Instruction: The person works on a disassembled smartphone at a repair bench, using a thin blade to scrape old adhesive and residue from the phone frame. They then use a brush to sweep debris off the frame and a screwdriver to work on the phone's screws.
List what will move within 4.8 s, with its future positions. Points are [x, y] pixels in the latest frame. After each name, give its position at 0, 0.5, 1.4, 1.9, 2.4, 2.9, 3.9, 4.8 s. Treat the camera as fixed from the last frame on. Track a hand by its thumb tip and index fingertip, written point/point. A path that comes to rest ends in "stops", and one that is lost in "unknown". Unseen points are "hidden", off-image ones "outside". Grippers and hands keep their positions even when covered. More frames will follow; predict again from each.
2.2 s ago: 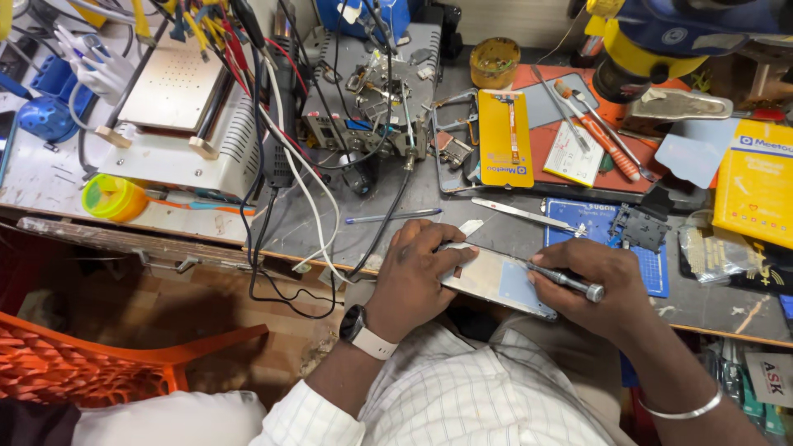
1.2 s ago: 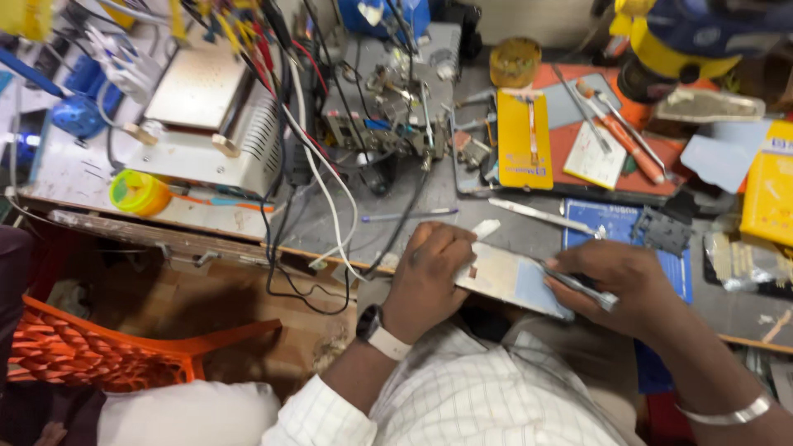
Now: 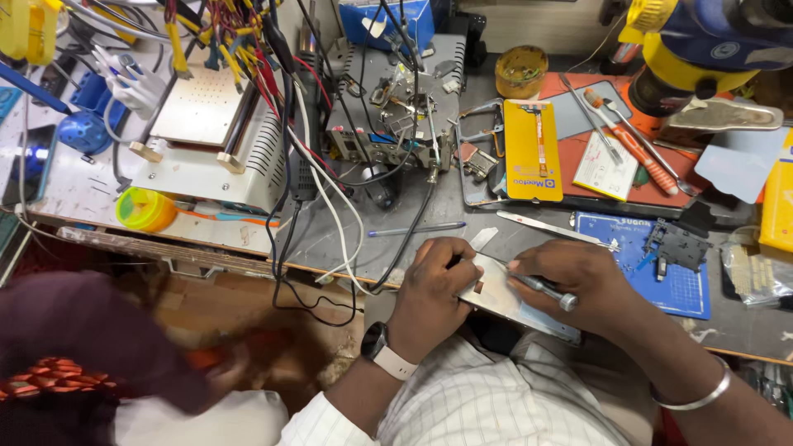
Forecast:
grey precision screwdriver: [540, 287] [546, 294] [532, 287] [509, 269] [545, 297] [554, 297] [513, 268] [509, 263]
right hand: [525, 292]/[524, 273] [521, 294]/[518, 276] [509, 291]/[508, 272] [502, 283]/[503, 263] [520, 298]/[517, 278] [521, 297]/[517, 276] [494, 273]/[491, 256] [487, 274]/[484, 256]

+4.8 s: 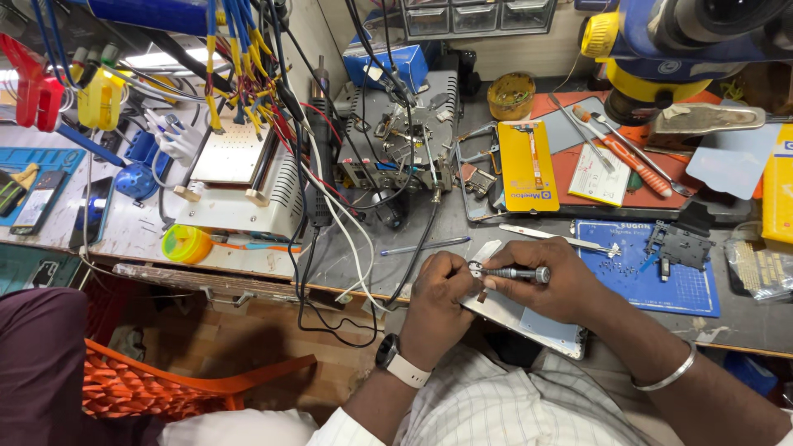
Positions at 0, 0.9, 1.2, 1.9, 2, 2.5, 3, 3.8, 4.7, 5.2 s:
grey precision screwdriver: [513, 273] [513, 270] [511, 274] [546, 291] [518, 279] [513, 279] [576, 308] [546, 302] [533, 293] [608, 260]
right hand: [492, 284]/[489, 267] [493, 281]/[491, 264] [492, 284]/[490, 268] [517, 295]/[514, 277] [512, 291]/[507, 272] [506, 289]/[502, 273] [549, 311]/[545, 293] [531, 305]/[529, 290] [518, 297]/[516, 281] [578, 269]/[575, 254]

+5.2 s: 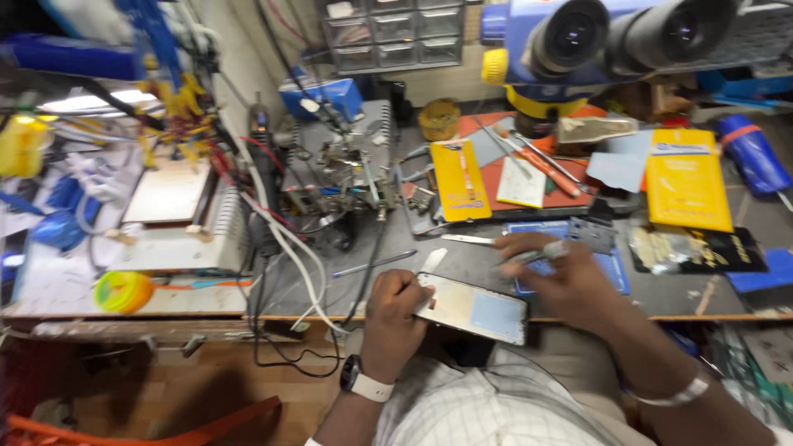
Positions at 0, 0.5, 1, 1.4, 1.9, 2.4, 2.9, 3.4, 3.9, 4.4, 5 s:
grey precision screwdriver: [534, 255] [668, 267] [681, 275] [651, 272] [654, 273] [656, 275] stops
orange and white toothbrush: [538, 161] [538, 161] [538, 161] [538, 161] [538, 161] [533, 153] [489, 279] [464, 292] [465, 289] [497, 284] [496, 297]
right hand: [513, 267]/[509, 254] [662, 275]/[677, 258] [650, 269]/[685, 252] [624, 269]/[658, 251] [640, 258]/[659, 250] [572, 174]/[561, 153] [520, 311]/[502, 287] [495, 304]/[485, 289] [497, 312]/[482, 289] [506, 316]/[495, 290] [511, 321]/[497, 297]

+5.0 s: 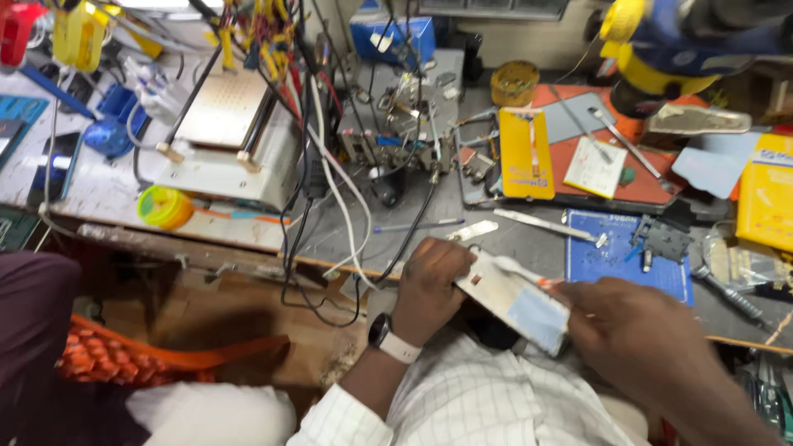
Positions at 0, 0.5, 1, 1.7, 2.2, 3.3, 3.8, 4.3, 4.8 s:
smartphone frame: [513, 301] [514, 297] [513, 296] [517, 295] [517, 296] [516, 293] [515, 292] [513, 313] [534, 331]
orange and white toothbrush: [545, 284] [527, 271] [526, 277] [572, 290] [556, 289] [663, 282] [661, 266] [614, 310] [659, 282]
small blue work mat: [627, 258] [627, 258] [627, 258] [627, 258] [627, 258] [651, 286] [641, 276] [645, 266] [645, 266]
left hand: [469, 274]/[464, 269] [470, 277]/[469, 275] [470, 276]/[469, 275] [468, 278]/[469, 275] [475, 275]/[469, 273] [470, 275]/[470, 273] [467, 276]/[472, 272] [463, 314]/[469, 306] [488, 359]/[508, 338]
right hand: [558, 311]/[545, 284] [559, 303]/[547, 276] [552, 302]/[539, 279] [618, 334]/[612, 322] [588, 323]/[575, 289] [657, 307]/[679, 294] [637, 331]/[679, 276] [589, 342]/[586, 303] [612, 306]/[606, 296]

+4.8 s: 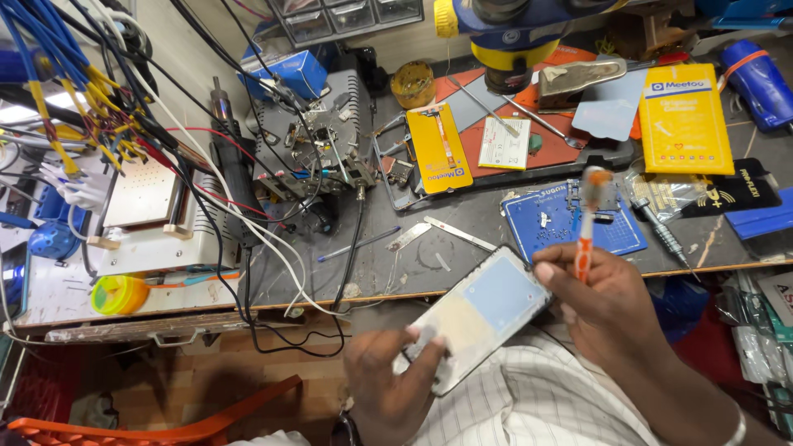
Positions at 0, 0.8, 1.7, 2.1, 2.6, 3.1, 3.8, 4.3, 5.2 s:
smartphone frame: [477, 317] [457, 321] [463, 347] [463, 345] [471, 336] [463, 341] [466, 346] [470, 345] [510, 370]
orange and white toothbrush: [587, 235] [531, 264] [500, 284] [521, 277] [505, 274] [515, 283] [570, 265] [575, 261] [541, 273]
left hand: [441, 356]/[444, 334] [449, 267]/[454, 258] [460, 294]/[461, 286] [463, 288]/[464, 282] [468, 279]/[467, 275] [463, 282]/[466, 274] [456, 291]/[456, 276] [454, 284]/[455, 273] [500, 354]/[514, 318]
right hand: [546, 272]/[541, 263] [537, 276]/[538, 258] [519, 301]/[510, 278] [521, 298]/[514, 276] [529, 292]/[521, 271] [535, 295]/[531, 271] [582, 281]/[585, 258] [582, 270]/[587, 256] [545, 302]/[537, 292]

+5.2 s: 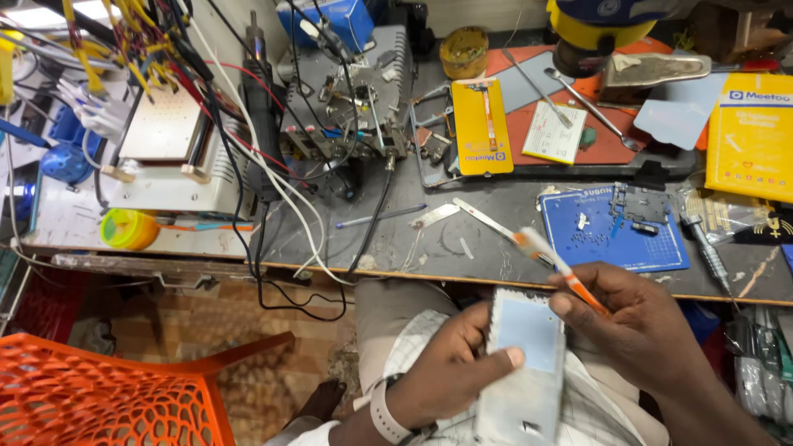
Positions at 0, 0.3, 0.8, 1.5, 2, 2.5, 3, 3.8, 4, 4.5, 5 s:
smartphone frame: [522, 369] [501, 373] [496, 369] [430, 257] [433, 268] [428, 266] [428, 268] [441, 289] stops
grey precision screwdriver: [711, 254] [711, 254] [711, 254] [711, 254] [711, 254] [711, 254] [717, 265] [627, 267] [545, 261] [511, 263] [511, 262]
orange and white toothbrush: [566, 275] [595, 279] [593, 267] [565, 170] [586, 106] stops
left hand: [519, 354]/[537, 319] [502, 355]/[526, 325] [503, 346]/[525, 319] [428, 240]/[440, 214] [437, 248]/[447, 222] [431, 249]/[443, 221] [433, 250]/[443, 225] [451, 260]/[468, 222] [453, 261]/[462, 226] [456, 261]/[454, 234] [458, 261]/[456, 237]
right hand: [568, 307]/[560, 294] [621, 288]/[621, 284] [602, 277]/[622, 271] [592, 195]/[596, 181] [685, 165]/[715, 144] [747, 274]/[777, 256] [715, 292]/[739, 280] [571, 272]/[579, 260] [506, 263]/[507, 253] [487, 261]/[496, 244] [487, 261]/[496, 245]

